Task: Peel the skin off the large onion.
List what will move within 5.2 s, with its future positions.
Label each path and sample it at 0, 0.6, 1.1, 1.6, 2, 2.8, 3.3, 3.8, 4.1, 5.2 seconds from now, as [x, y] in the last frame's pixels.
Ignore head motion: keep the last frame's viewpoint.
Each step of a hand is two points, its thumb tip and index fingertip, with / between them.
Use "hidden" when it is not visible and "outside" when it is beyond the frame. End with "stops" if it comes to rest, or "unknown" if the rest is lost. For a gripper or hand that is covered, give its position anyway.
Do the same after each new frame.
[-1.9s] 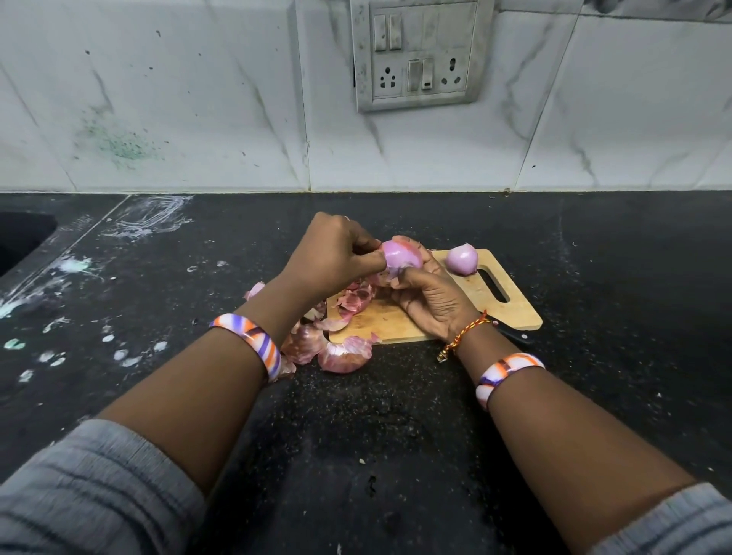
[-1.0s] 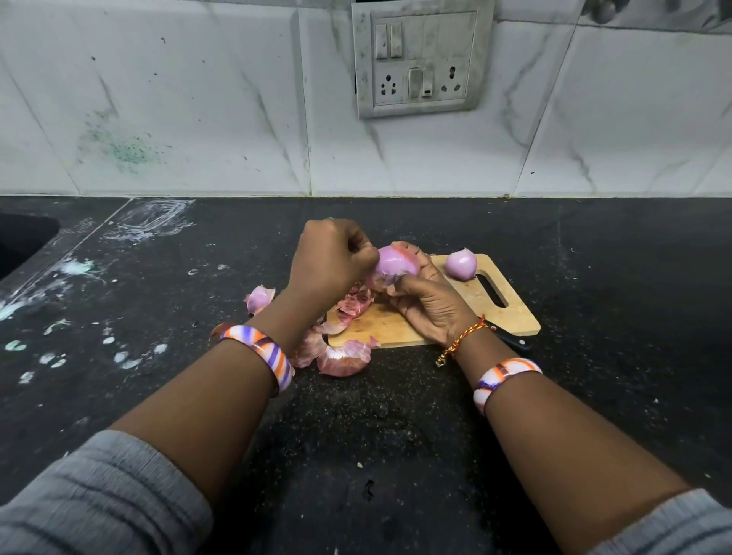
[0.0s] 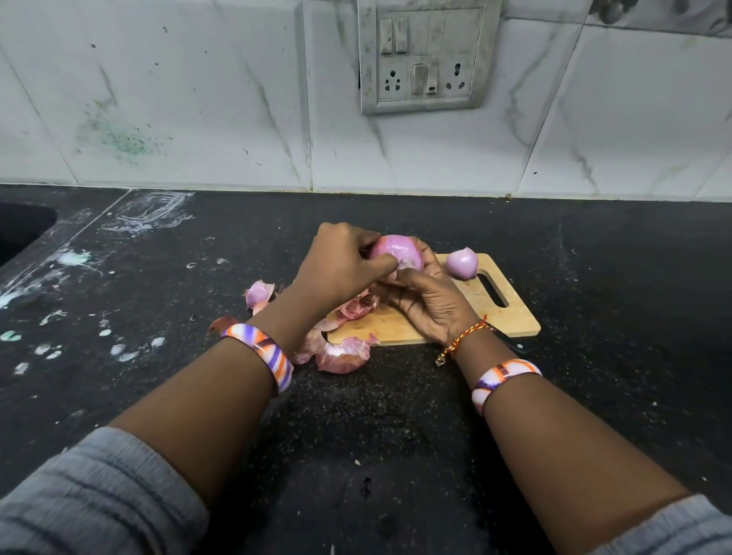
large red onion: [396, 259] [396, 261] [393, 263] [395, 268] [392, 269] [390, 276] [389, 262] [408, 269] [402, 271] [396, 270]
left hand: [393, 252]/[371, 259] [381, 249]/[371, 261] [355, 252]/[366, 247] [368, 262]/[373, 256] [366, 258]/[359, 262] [353, 249]/[363, 258] [388, 258]/[366, 250] [406, 266]/[420, 226] [411, 278]/[408, 241] [376, 260]/[377, 218]
right hand: [384, 277]/[397, 239] [382, 283]/[394, 241] [381, 288]/[391, 243] [384, 295]/[393, 244] [382, 295]/[389, 245] [394, 281]/[394, 244] [405, 254]/[387, 234] [432, 229]/[391, 224] [412, 238]/[385, 239] [398, 253]/[399, 245]

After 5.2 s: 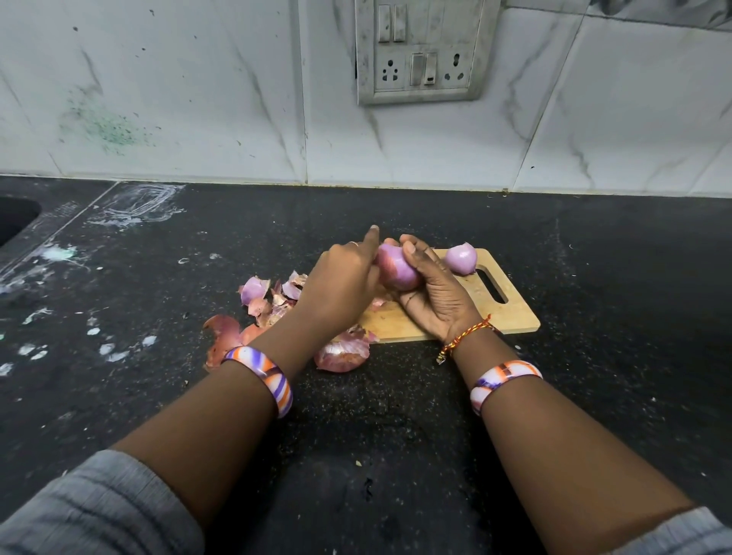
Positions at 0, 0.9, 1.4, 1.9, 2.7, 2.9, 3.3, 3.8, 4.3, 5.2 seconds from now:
left hand: [375, 255]/[376, 212] [402, 261]/[380, 212] [405, 256]/[382, 249] [382, 251]/[365, 254] [407, 261]/[387, 265] [399, 258]/[378, 264] [385, 252]/[373, 254] [344, 256]/[344, 260] [383, 228]/[376, 245] [354, 239]/[371, 232]
right hand: [397, 248]/[399, 240] [398, 245]/[397, 238] [400, 244]/[401, 238] [398, 245]/[398, 242] [400, 246]/[403, 241] [403, 246]/[410, 242] [401, 246]/[407, 243] [418, 233]/[405, 237] [405, 247]/[408, 241] [418, 233]/[409, 234]

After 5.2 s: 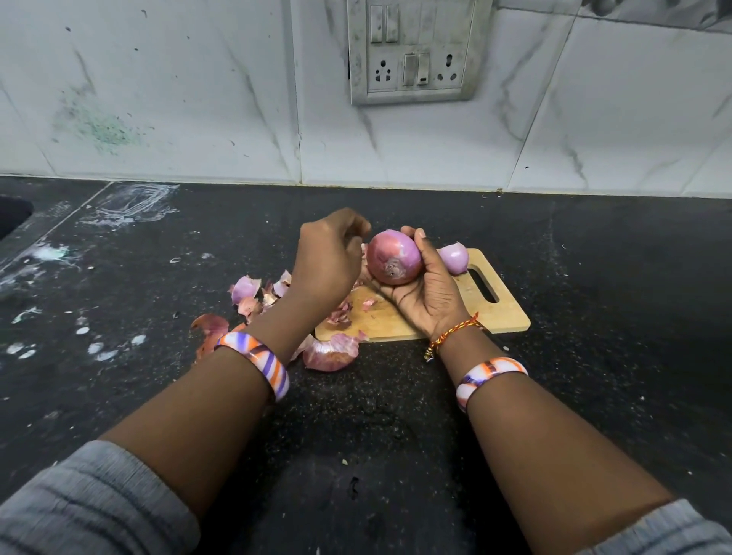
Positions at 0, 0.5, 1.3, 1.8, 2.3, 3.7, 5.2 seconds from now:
left hand: [344, 239]/[361, 232] [384, 248]/[375, 264] [382, 247]/[373, 255] [378, 245]/[369, 251] [390, 246]/[386, 247] [392, 241]/[382, 255] [403, 231]/[409, 229]

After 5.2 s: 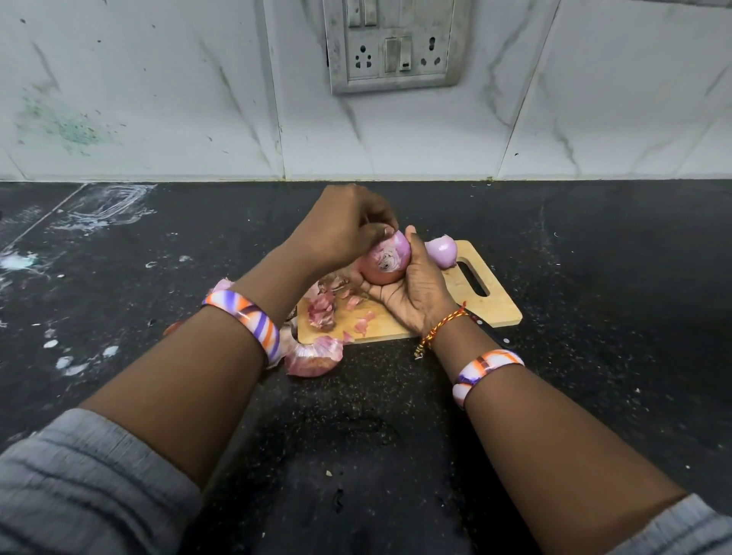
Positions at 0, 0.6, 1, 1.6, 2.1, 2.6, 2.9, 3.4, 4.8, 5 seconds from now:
left hand: [387, 226]/[393, 223] [355, 238]/[352, 249] [375, 234]/[349, 246] [383, 236]/[368, 239] [368, 239]/[361, 237] [362, 231]/[349, 234] [377, 232]/[374, 228] [377, 233]/[364, 227] [393, 231]/[372, 240] [384, 236]/[364, 255]

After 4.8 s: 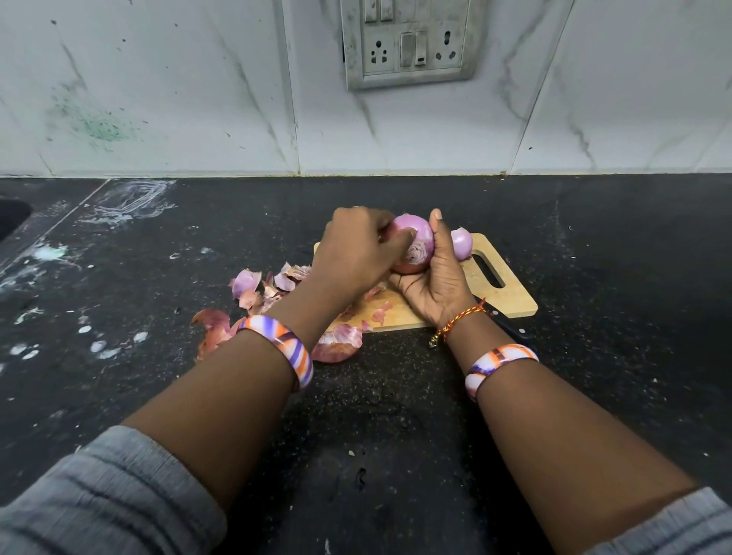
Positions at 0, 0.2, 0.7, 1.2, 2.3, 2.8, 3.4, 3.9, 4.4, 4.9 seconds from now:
large red onion: [408, 244] [408, 244] [408, 243] [404, 246] [409, 244] [444, 212] [408, 235] [410, 238] [413, 238] [452, 206]
left hand: [411, 222]/[389, 231] [402, 227]/[381, 246] [404, 232]/[394, 229] [391, 229]/[391, 234] [388, 240]/[390, 232] [352, 256]/[353, 260] [407, 213]/[382, 227] [379, 212]/[390, 213] [380, 219]/[380, 235] [349, 235]/[342, 248]
right hand: [427, 212]/[392, 223] [424, 212]/[391, 223] [427, 213]/[392, 226] [419, 212]/[391, 225] [414, 213]/[399, 220] [468, 175]/[437, 195] [417, 206]/[409, 208] [422, 210]/[413, 212] [399, 233]/[417, 210] [474, 191]/[444, 183]

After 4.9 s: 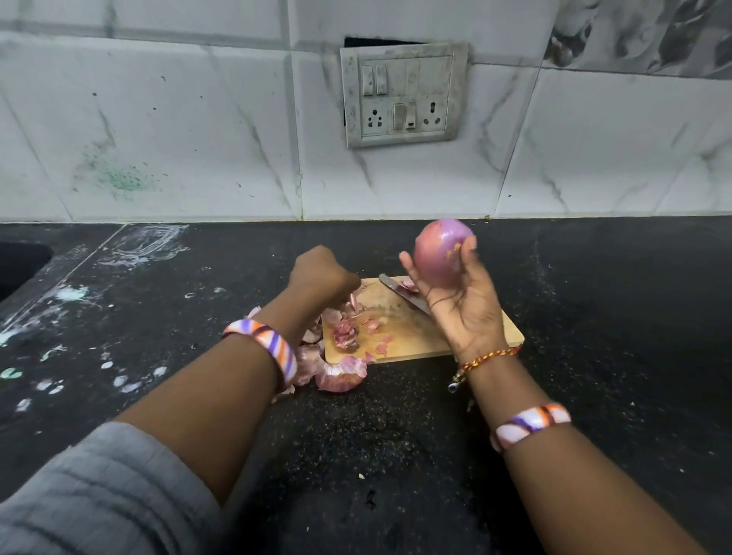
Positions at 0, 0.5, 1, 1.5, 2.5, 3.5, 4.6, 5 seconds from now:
large red onion: [444, 252] [427, 258] [422, 266] [422, 263] [418, 263] [427, 251] [412, 253] [423, 247]
left hand: [353, 275]/[348, 287] [409, 246]/[404, 245] [404, 262]/[380, 283] [396, 254]/[390, 272] [393, 258]/[398, 265] [380, 265]/[375, 280] [384, 254]/[385, 268] [353, 259]/[368, 256]
right hand: [462, 241]/[436, 231] [442, 249]/[426, 235] [429, 261]/[422, 241] [420, 263]/[424, 238] [440, 253]/[420, 231] [450, 238]/[433, 222] [411, 243]/[411, 223] [442, 233]/[423, 239]

